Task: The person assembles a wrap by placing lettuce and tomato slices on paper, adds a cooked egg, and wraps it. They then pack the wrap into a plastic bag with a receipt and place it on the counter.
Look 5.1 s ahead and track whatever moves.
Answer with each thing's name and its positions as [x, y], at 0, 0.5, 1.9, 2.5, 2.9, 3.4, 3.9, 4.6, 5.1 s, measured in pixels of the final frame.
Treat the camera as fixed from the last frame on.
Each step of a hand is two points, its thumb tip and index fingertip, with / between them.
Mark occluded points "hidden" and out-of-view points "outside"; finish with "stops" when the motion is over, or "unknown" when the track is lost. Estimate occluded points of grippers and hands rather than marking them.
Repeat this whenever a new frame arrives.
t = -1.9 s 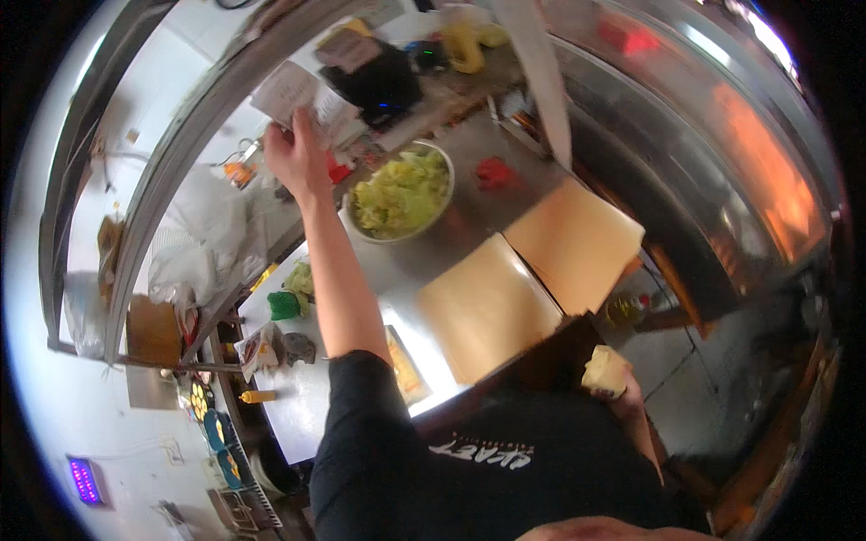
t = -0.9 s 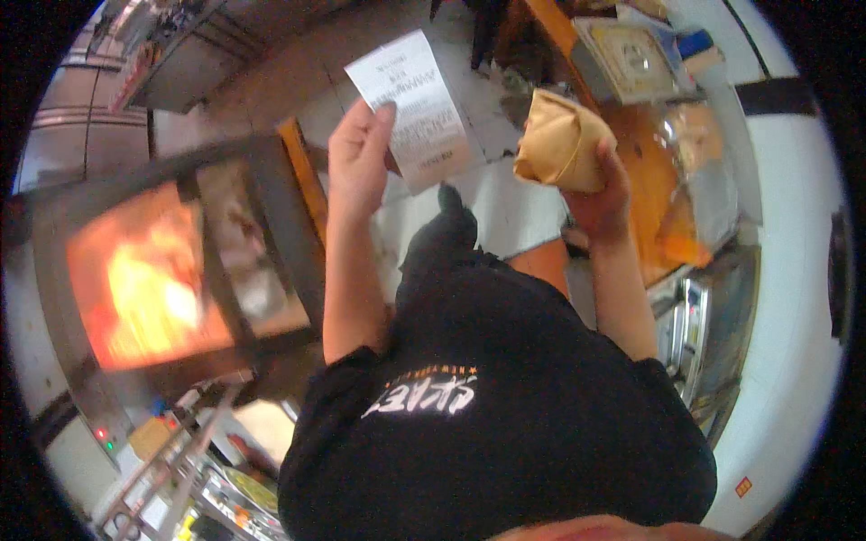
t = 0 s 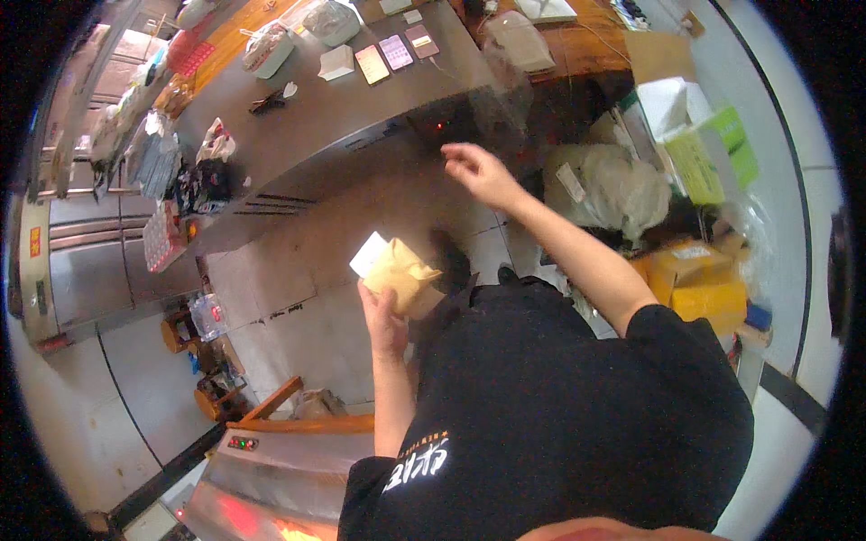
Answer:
white printed receipt: [375, 260] [306, 139] [321, 138] [317, 137] [297, 121] [278, 95] [206, 134] outside hidden
wrap in tan paper: [402, 275] [319, 137] [336, 128] [335, 127] [320, 111] [314, 111] stops
left hand: [388, 286]/[373, 263] [316, 147]/[307, 148] [339, 138]/[324, 148] [338, 137]/[324, 148] [322, 120]/[304, 126] [275, 92]/[273, 91] [171, 133]/[182, 116] [307, 290]/[320, 286] [382, 301]/[390, 303]
right hand: [447, 166]/[444, 151] [429, 66]/[432, 48] [431, 67]/[429, 52] [433, 63]/[428, 44] [444, 82]/[438, 65] [288, 94]/[288, 97] [225, 132]/[228, 132] outside [315, 297]/[320, 298]

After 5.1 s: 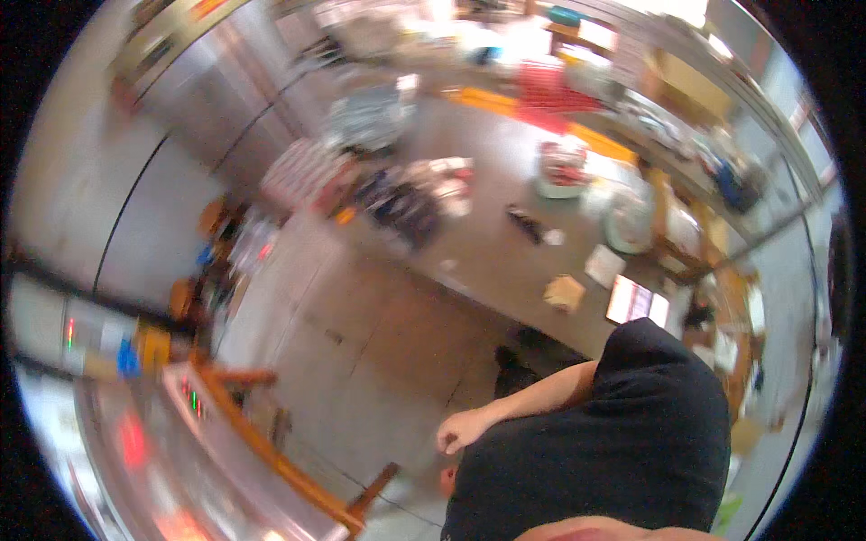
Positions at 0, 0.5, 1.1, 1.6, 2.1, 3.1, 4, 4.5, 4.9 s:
left hand: [454, 456]/[453, 458] outside outside outside unknown
right hand: [444, 447]/[441, 445] [442, 442]/[445, 441] outside outside outside unknown

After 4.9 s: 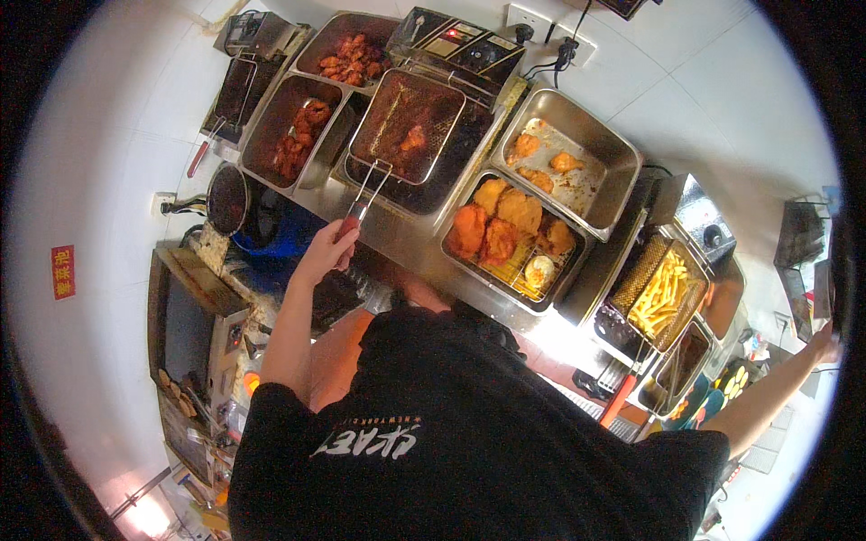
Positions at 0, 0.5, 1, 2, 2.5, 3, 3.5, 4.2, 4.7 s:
white and green paper snack bag: hidden [401, 281] [277, 335] [384, 386] [390, 406] [390, 417] [376, 389] [441, 370] [544, 439]
white and green paper snack bag: hidden hidden hidden hidden [405, 270] [404, 273] [420, 364] [814, 243] hidden
left hand: [355, 231]/[357, 234] [363, 299]/[351, 278] [272, 328]/[269, 323] [380, 387]/[380, 375] [387, 408]/[381, 403] [390, 419]/[379, 414] [372, 385]/[372, 378] [438, 363]/[438, 348] [532, 414]/[543, 403]

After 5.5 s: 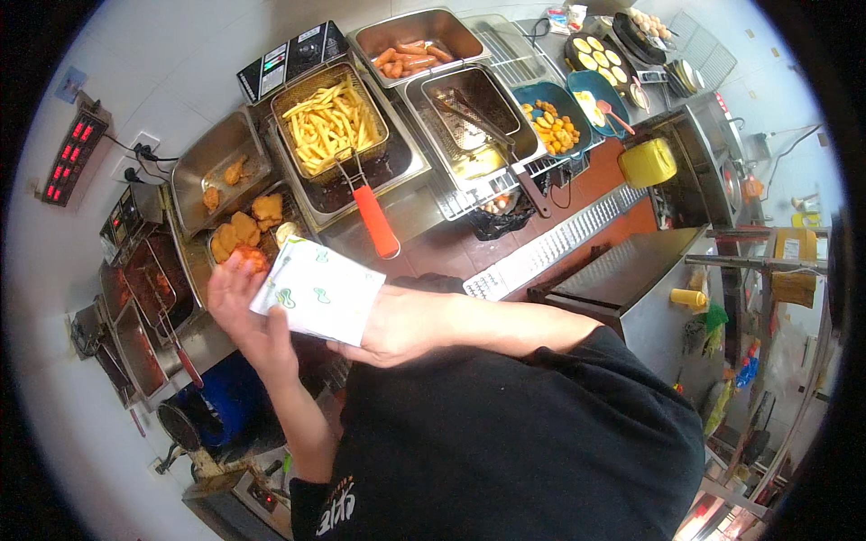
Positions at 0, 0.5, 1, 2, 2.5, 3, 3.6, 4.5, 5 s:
white and green paper snack bag: [319, 292] [245, 287] [179, 367] [132, 361] [124, 347] [159, 451] outside outside outside
metal tongs: [474, 119] [474, 119] [424, 32] [132, 290] [114, 341] [160, 338] hidden hidden hidden
fried chicken piece: [164, 283] [164, 283] [164, 283] [137, 295] [163, 323] hidden hidden hidden hidden
left hand: [278, 304]/[238, 261] [210, 316]/[244, 262] [182, 386]/[186, 344] [139, 374]/[143, 341] [136, 355]/[129, 329] [165, 440]/[156, 419] [385, 532]/[371, 521] outside outside
right hand: [344, 355]/[312, 323] [497, 137]/[513, 112] [484, 61]/[487, 64] [155, 279]/[152, 266] [146, 338]/[133, 323] [188, 336]/[162, 318] [359, 533]/[357, 532] outside outside

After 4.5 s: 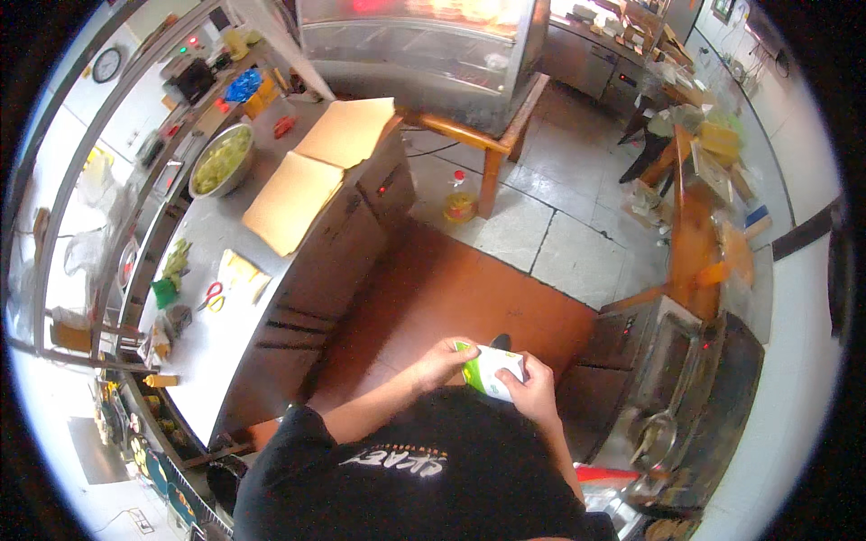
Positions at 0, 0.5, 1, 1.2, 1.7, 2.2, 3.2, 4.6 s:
white and green paper snack bag: [492, 371] [587, 211] [634, 107] [637, 92] [601, 28] [595, 22] [584, 21] [584, 21]
left hand: [478, 349]/[488, 351] [561, 226]/[562, 222] [621, 116]/[626, 115] [626, 96]/[629, 97] [572, 37]/[570, 37] outside outside outside
right hand: [499, 373]/[507, 367] [595, 206]/[599, 206] [641, 115]/[644, 116] [640, 99]/[642, 100] [607, 34]/[608, 34] [599, 27]/[600, 29] [578, 19]/[578, 19] [561, 5]/[560, 6]

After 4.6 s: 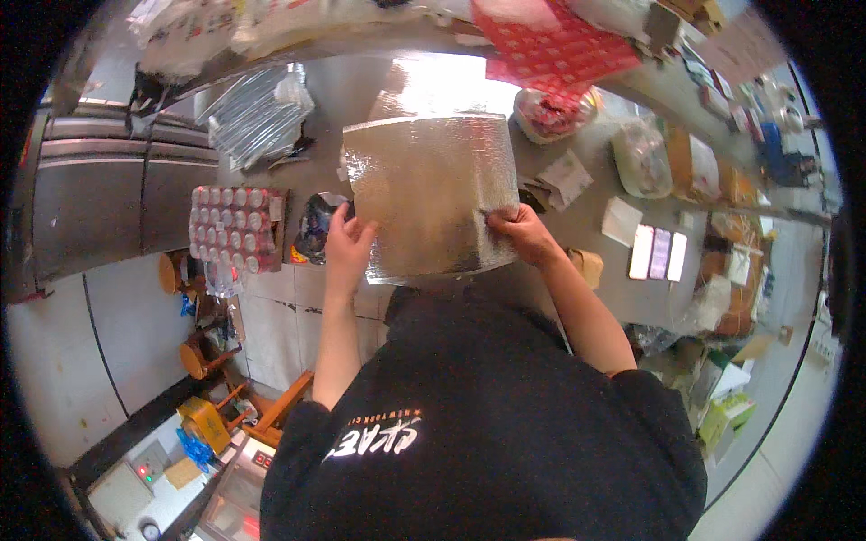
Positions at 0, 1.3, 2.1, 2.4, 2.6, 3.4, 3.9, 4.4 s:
wrap in tan paper: [586, 268] [586, 268] [586, 268] [586, 268] [586, 268] [586, 268] [568, 264] [580, 263]
silver insulated foil bag: [430, 197] [490, 288] [504, 270] [518, 270] [519, 263] [533, 284] [496, 266] [493, 231]
small red and yellow packet: hidden hidden [632, 120] hidden hidden hidden [506, 263] hidden
left hand: [375, 221]/[357, 207] [428, 335]/[435, 294] [439, 329]/[454, 283] [444, 310]/[467, 267] [450, 304]/[474, 264] [470, 291]/[502, 241] [434, 279]/[453, 229] [435, 291]/[453, 283]
right hand: [485, 216]/[482, 217] [603, 82]/[605, 79] [634, 122]/[632, 116] [618, 228]/[621, 228] [608, 225]/[610, 220] [512, 269]/[512, 258] [569, 283]/[572, 245] [563, 329]/[589, 318]

